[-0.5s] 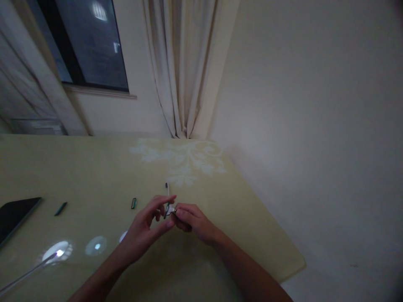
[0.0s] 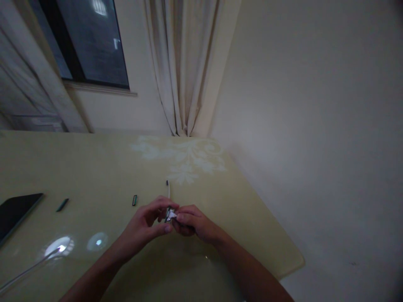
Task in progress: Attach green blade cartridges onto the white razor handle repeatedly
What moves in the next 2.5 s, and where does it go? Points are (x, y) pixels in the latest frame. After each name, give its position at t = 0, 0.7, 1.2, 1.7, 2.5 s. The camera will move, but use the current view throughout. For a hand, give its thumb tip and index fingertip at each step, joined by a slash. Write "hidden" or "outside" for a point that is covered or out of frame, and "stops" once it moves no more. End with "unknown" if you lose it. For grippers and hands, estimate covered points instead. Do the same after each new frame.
left hand: (173, 227)/(178, 210) (172, 230)/(178, 209) (172, 228)/(178, 209) (172, 227)/(177, 204) (172, 221)/(177, 199)

